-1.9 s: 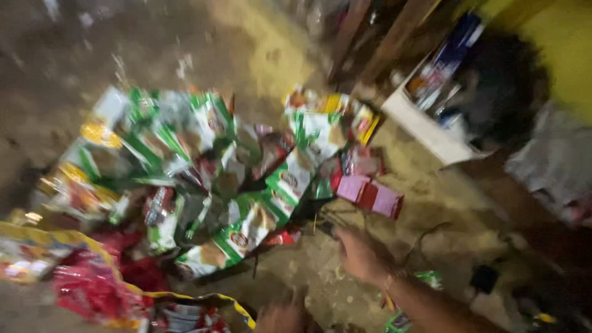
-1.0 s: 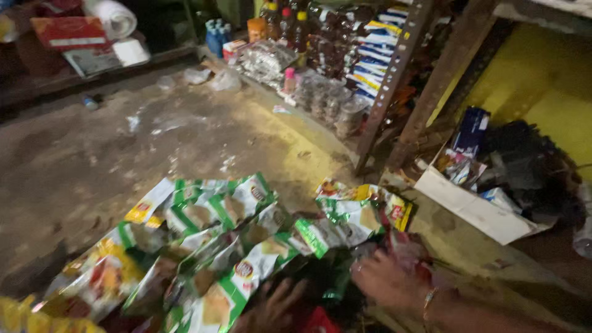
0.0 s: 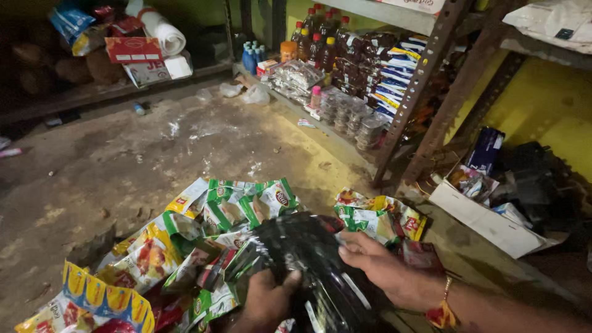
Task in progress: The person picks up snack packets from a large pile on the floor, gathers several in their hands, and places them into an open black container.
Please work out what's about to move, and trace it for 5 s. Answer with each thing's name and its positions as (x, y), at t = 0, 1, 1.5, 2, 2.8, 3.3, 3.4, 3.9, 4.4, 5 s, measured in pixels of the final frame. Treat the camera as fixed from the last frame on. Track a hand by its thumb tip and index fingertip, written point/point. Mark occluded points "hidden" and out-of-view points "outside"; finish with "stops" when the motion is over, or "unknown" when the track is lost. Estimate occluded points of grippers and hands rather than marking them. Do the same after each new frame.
black plastic incense pouch: (313, 268) (311, 255) (306, 245) (313, 245) (330, 262) (329, 261) (329, 261) (325, 263) (324, 272) (342, 302)
left hand: (299, 271)/(299, 266) (295, 231)/(293, 237) (281, 218)/(262, 203) (316, 252)/(312, 222) (319, 266)/(319, 265) (324, 272)/(314, 269) (327, 273)/(314, 265) (325, 275)/(316, 266) (325, 282)/(309, 280) (342, 327)/(351, 266)
right hand: (345, 253)/(343, 242) (336, 298)/(335, 256) (341, 257)/(347, 255) (350, 240)/(358, 227) (347, 245)/(359, 234) (347, 257)/(356, 230) (347, 259)/(355, 232) (343, 266)/(348, 240) (337, 284)/(339, 270) (342, 307)/(336, 314)

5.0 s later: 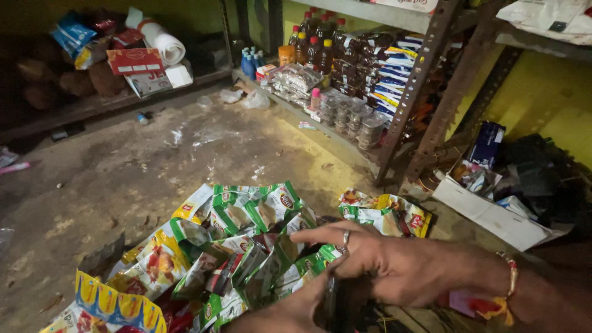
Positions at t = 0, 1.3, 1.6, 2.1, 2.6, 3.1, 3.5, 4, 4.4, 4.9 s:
black plastic incense pouch: (347, 301) (345, 270) (345, 284) (344, 303) (344, 318) outside outside outside outside outside
bunch of black incense sticks: hidden outside outside outside outside outside outside outside outside (419, 332)
left hand: (347, 326)/(355, 264) (363, 293)/(315, 231) (378, 288)/(321, 233) (341, 290)/(320, 261) (349, 298)/(321, 255) (335, 302)/(343, 277) (336, 311)/(350, 290) (329, 305)/(336, 286) (322, 314)/(326, 309) (323, 329)/(326, 322)
right hand: (348, 306)/(341, 313) (333, 227)/(348, 244) (329, 244)/(339, 258) (331, 260)/(332, 269) (343, 244)/(331, 261) (357, 235)/(337, 282) (353, 238)/(336, 288) (347, 285)/(340, 274) outside/(423, 327) outside/(431, 327)

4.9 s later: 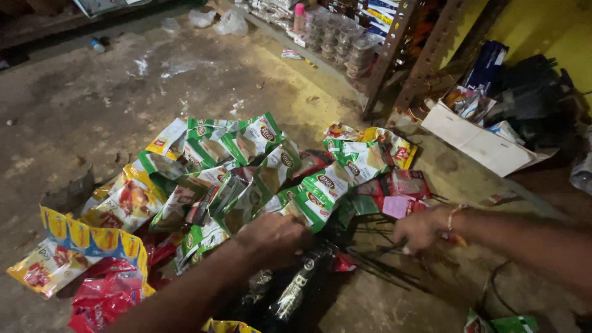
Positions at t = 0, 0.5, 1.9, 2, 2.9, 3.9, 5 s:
black plastic incense pouch: (291, 287) (283, 290) (256, 279) (256, 279) (262, 272) (270, 281) (268, 284)
bunch of black incense sticks: (388, 252) (385, 230) hidden hidden (301, 215) (289, 226) (269, 215)
left hand: (297, 251)/(300, 246) (276, 245)/(283, 235) (235, 252)/(245, 244) (228, 250)/(247, 242) (246, 238)/(248, 240) (270, 237)/(275, 236) (268, 245)/(270, 237)
right hand: (405, 255)/(400, 248) (403, 230)/(405, 223) (320, 250)/(326, 227) (321, 261)/(320, 229) (331, 208)/(341, 212) (311, 215)/(315, 207) (289, 197)/(294, 189)

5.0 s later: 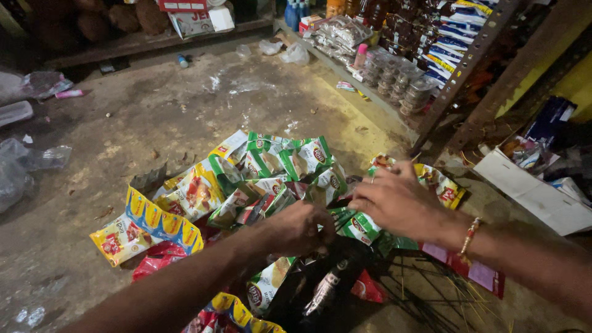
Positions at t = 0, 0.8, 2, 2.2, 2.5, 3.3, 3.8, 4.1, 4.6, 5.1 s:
black plastic incense pouch: (319, 287) (320, 283) (330, 275) (331, 274) (333, 276) (320, 285) (330, 281) (332, 278) (325, 279) (325, 279)
bunch of black incense sticks: (342, 220) (347, 227) (363, 222) (366, 222) (360, 224) hidden hidden hidden hidden hidden
left hand: (323, 250)/(326, 243) (319, 254)/(322, 243) (327, 226)/(331, 226) (333, 232)/(339, 229) (340, 233)/(348, 230) (335, 248)/(335, 252) (341, 243)/(342, 250) (339, 237)/(337, 250) (334, 236)/(335, 248) (333, 238)/(328, 252)
right hand: (353, 209)/(357, 203) (367, 225)/(368, 214) (398, 214)/(393, 204) (396, 211)/(386, 206) (385, 219)/(384, 219) (341, 220)/(340, 190) (347, 205)/(351, 188) (366, 194)/(370, 169) (376, 224)/(382, 221) (427, 327)/(429, 314)

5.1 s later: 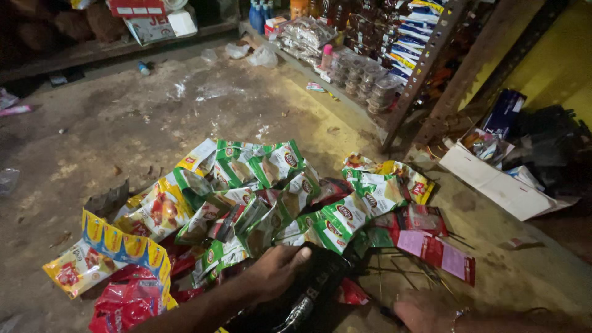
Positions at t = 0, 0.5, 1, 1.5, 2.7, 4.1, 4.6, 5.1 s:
black plastic incense pouch: (303, 294) (303, 300) (305, 296) (299, 300) (297, 303) (313, 306) (304, 305) (301, 304)
few thin black incense sticks: (388, 313) (397, 249) (371, 223) (365, 225) (367, 228) (333, 252) (331, 230) (337, 238)
left hand: (308, 251)/(306, 265) (308, 272)/(303, 273) (304, 273)/(298, 267) (305, 279)/(302, 269) (306, 278)/(305, 272) (317, 277)/(313, 277) (307, 274)/(305, 269) (303, 272)/(301, 268)
right hand: (411, 329)/(412, 315) (411, 253)/(410, 258) (405, 221)/(401, 230) (398, 227)/(396, 234) (398, 231)/(398, 238) (345, 262)/(355, 265) (338, 241)/(349, 246) (341, 251)/(356, 258)

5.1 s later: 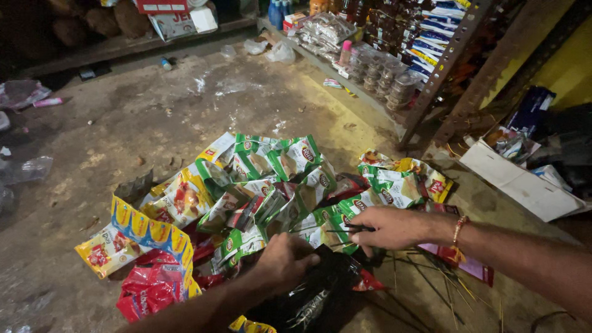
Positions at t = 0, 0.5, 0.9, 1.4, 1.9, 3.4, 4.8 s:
few thin black incense sticks: (350, 229) (350, 235) (350, 231) (345, 237) (347, 230) (354, 246) (349, 233)
right hand: (353, 242)/(368, 249) (356, 246)/(367, 252) (358, 244)/(368, 253) (351, 251)/(361, 257) (353, 241)/(363, 247) (359, 256)/(369, 254) (347, 259)/(365, 267)

